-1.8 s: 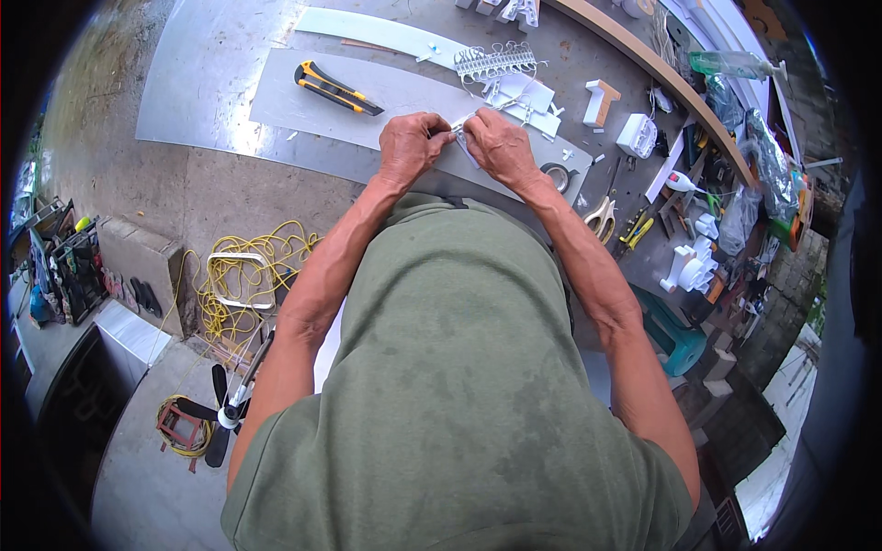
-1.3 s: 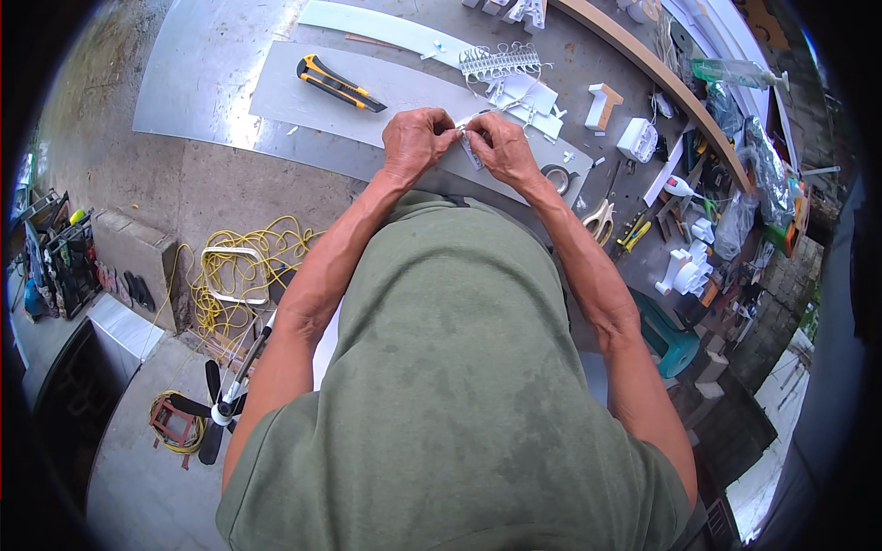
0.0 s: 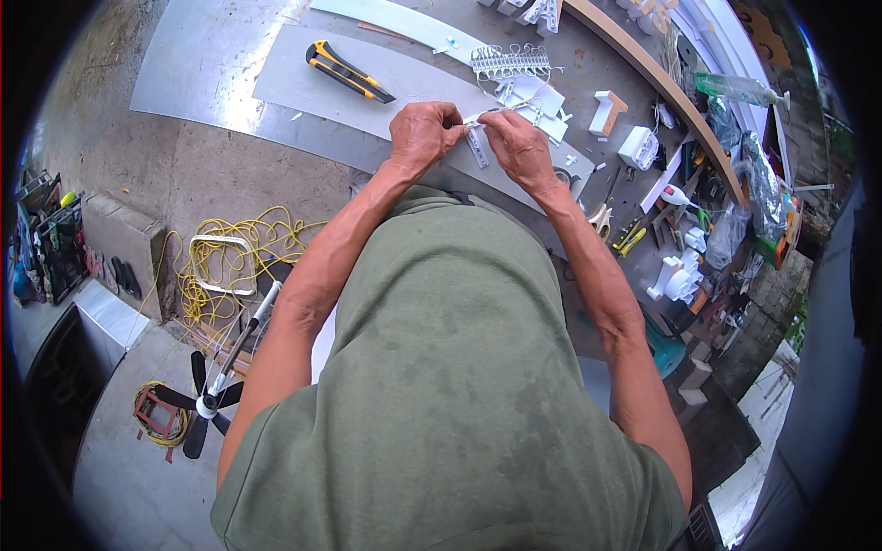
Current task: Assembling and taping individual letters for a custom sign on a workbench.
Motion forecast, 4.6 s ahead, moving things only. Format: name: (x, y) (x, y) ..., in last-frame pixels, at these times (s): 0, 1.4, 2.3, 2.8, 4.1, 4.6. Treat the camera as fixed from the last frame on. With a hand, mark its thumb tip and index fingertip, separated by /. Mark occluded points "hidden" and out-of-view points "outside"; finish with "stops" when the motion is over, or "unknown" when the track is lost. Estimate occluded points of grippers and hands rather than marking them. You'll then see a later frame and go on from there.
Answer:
T-shaped backing plate with LEDs: (474, 139) (476, 141) (476, 140) (475, 131) (611, 112) (608, 109)
left hand: (467, 130)/(457, 123) (465, 130)/(457, 124) (459, 129)/(455, 122) (440, 133)/(438, 123) (452, 126)/(448, 121) (451, 125)/(448, 121)
right hand: (489, 129)/(487, 121) (480, 137)/(476, 124) (487, 136)/(481, 123) (478, 156)/(489, 145) (593, 122)/(603, 130) (589, 118)/(597, 128)

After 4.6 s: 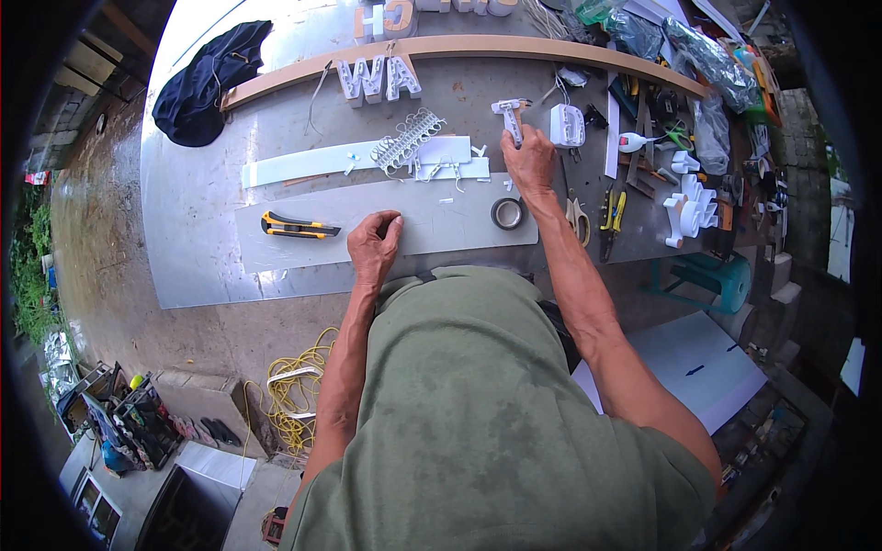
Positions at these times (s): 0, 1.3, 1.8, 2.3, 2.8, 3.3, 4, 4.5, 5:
T-shaped backing plate with LEDs: (511, 117) (439, 69) stops
letter T shell: (514, 121) (442, 78) stops
letter C shell with tan face: (398, 17) (398, 17) (402, 15) (398, 97) (395, 215) (384, 212) (401, 215) (408, 244) (384, 261)
flat white C backing plate: hidden hidden (401, 29) (401, 29) (401, 29) (404, 28) (441, 153) (417, 212) (422, 230)
left hand: (398, 219)/(395, 216) (398, 219)/(396, 217) (401, 228)/(399, 224) (423, 168)/(374, 119) (423, 234)/(387, 192) (417, 226)/(363, 186) (415, 242)/(403, 199) (422, 276)/(420, 220) (396, 290)/(391, 238)
right hand: (507, 133)/(520, 136) (480, 61)/(481, 52) (416, 29)/(392, 26) (420, 81)/(401, 67) (409, 25)/(417, 19) (414, 17)/(420, 15) (473, 156)/(461, 154) (453, 232)/(439, 211) (458, 231)/(454, 217)

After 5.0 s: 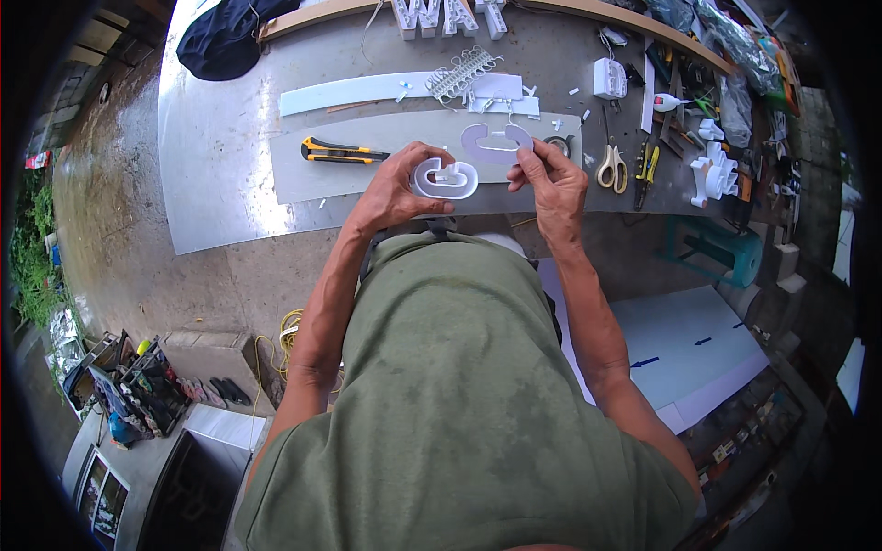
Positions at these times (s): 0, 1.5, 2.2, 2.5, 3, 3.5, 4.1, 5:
letter C shell with tan face: (445, 179) (433, 170) (450, 185) (451, 183) (442, 156) (439, 158) (454, 165) (452, 166)
flat white C backing plate: (496, 143) (440, 163) (454, 183) (456, 179) (478, 122) (455, 150) (464, 160) (460, 164)
left hand: (452, 212)/(448, 160) (418, 167)/(433, 127) (428, 166)/(462, 146) (432, 170)/(460, 147) (439, 158)/(439, 115) (427, 152)/(426, 111) (451, 156)/(445, 116) (434, 160)/(449, 102)
right hand: (522, 153)/(516, 141) (475, 189)/(467, 168) (453, 157)/(452, 146) (455, 154)/(456, 140) (489, 140)/(500, 133) (464, 169)/(463, 148) (464, 161)/(454, 141) (468, 205)/(449, 122)

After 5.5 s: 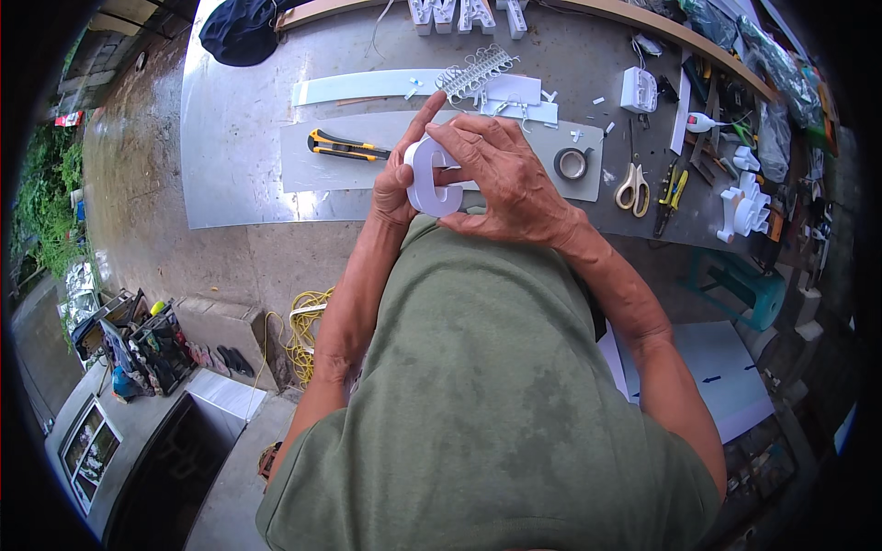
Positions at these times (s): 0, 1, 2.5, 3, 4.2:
letter C shell with tan face: (431, 178) (443, 133) (472, 174) (476, 199) (477, 203)
flat white C backing plate: (437, 176) (465, 127) hidden hidden hidden
left hand: (408, 173)/(439, 99) (466, 163)/(445, 119) (458, 187)/(457, 127) (464, 210)/(466, 155) (466, 214)/(471, 159)
right hand: (451, 216)/(431, 129) (464, 181)/(474, 98) (499, 158)/(483, 125) (499, 179)/(482, 150) (493, 192)/(479, 155)

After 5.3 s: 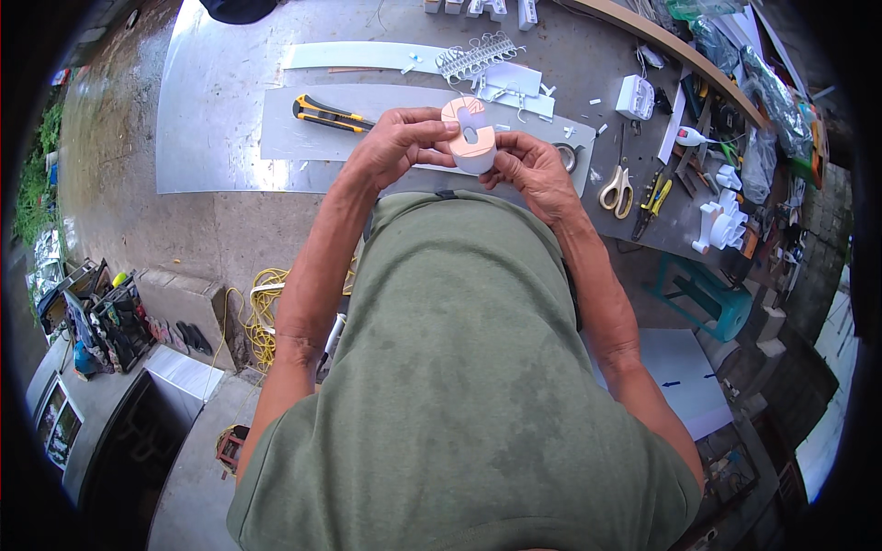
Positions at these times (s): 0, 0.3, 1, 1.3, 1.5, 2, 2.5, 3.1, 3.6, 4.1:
letter C shell with tan face: (470, 134) (473, 134) (490, 118) (496, 117) (489, 122) (474, 139) (469, 138) (467, 131) (404, 106) (364, 54)
left hand: (453, 124)/(462, 123) (467, 127)/(467, 124) (487, 133)/(476, 111) (486, 130)/(473, 106) (488, 133)/(468, 83) (469, 138)/(466, 114) (461, 132)/(463, 114) (466, 138)/(461, 108) (394, 102)/(395, 93) (357, 47)/(358, 40)
right hand: (497, 154)/(482, 141) (503, 151)/(486, 141) (499, 148)/(503, 118) (503, 147)/(504, 119) (497, 152)/(499, 122) (488, 156)/(480, 144) (486, 155)/(477, 144) (493, 142)/(479, 139) (499, 147)/(492, 149) (495, 149)/(496, 153)

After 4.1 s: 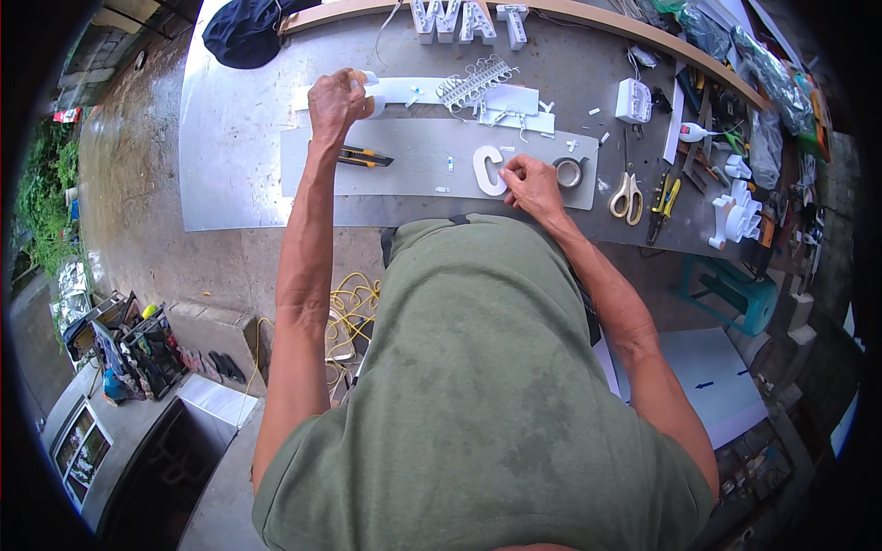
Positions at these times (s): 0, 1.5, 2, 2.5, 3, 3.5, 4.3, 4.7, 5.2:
letter C shell with tan face: (365, 94) (387, 92) stops
small wired LED module: (522, 123) (522, 137) (506, 146) (501, 154) (499, 162) (501, 152) (489, 137) (504, 135) (508, 136)
left hand: (360, 85)/(360, 77) (518, 153)/(512, 136) (503, 163)/(502, 161) (503, 170)/(499, 168) (499, 176)/(496, 173) (499, 147)/(495, 139) (471, 119)/(475, 131) (493, 135)/(498, 134) (503, 143)/(500, 134)
right hand: (502, 171)/(505, 174) (523, 133)/(521, 136) (514, 145)/(501, 141) (507, 155)/(498, 153) (503, 161)/(501, 159) (506, 153)/(504, 151) (515, 132)/(509, 136) stops

